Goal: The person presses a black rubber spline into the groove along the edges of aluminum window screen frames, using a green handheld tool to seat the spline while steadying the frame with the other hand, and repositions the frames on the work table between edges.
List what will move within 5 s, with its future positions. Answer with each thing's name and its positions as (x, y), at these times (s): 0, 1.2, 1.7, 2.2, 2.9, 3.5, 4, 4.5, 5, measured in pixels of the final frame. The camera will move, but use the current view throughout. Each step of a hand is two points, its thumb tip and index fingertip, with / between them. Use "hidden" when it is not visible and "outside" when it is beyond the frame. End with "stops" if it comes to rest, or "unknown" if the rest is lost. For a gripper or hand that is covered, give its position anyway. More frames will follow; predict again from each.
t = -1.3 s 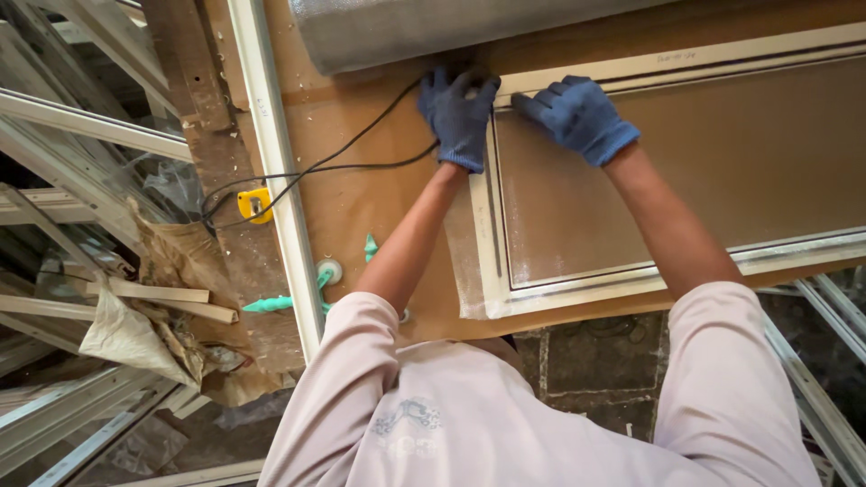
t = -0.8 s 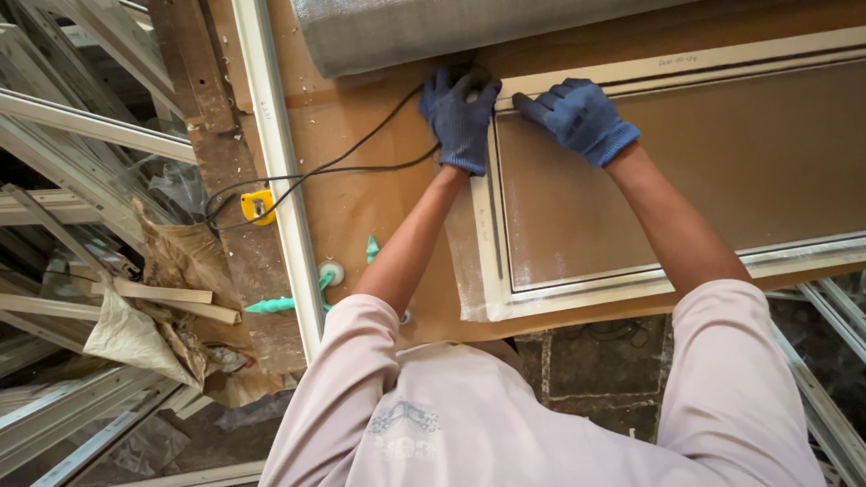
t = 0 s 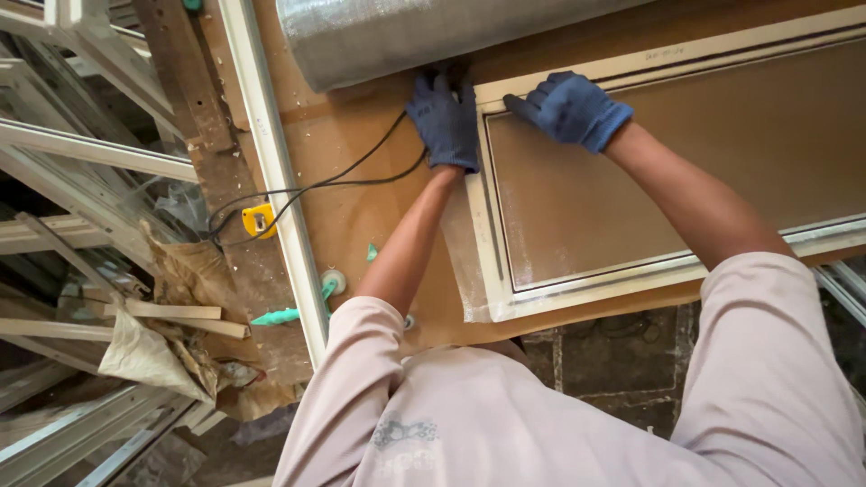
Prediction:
small utility knife blade: hidden hidden hidden hidden (699, 460) (854, 477) (617, 355) (572, 263) (517, 127)
right hand: (528, 113)/(505, 96) (586, 401)/(588, 391) outside/(589, 483) (626, 463)/(626, 452) (723, 446)/(710, 404) (813, 479)/(781, 447) (616, 369)/(592, 350) (579, 267)/(563, 270) (512, 127)/(508, 140)

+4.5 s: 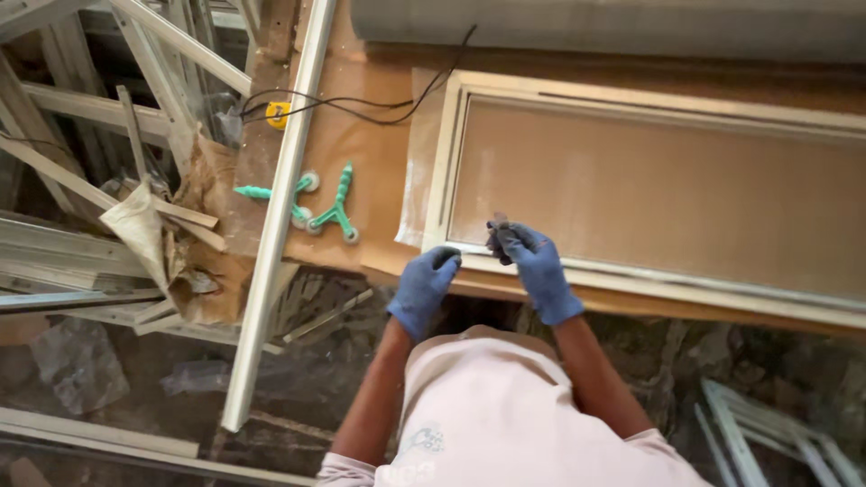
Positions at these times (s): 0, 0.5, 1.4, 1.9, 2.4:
small utility knife blade: (499, 230) (493, 119) (476, 120) (476, 119) (477, 131)
left hand: (457, 259)/(456, 251) (472, 88)/(473, 66) (466, 97)/(461, 89) stops
right hand: (503, 234)/(491, 237) (489, 116)/(485, 129) (479, 125)/(485, 125) (474, 119)/(479, 126) (472, 123)/(480, 129)

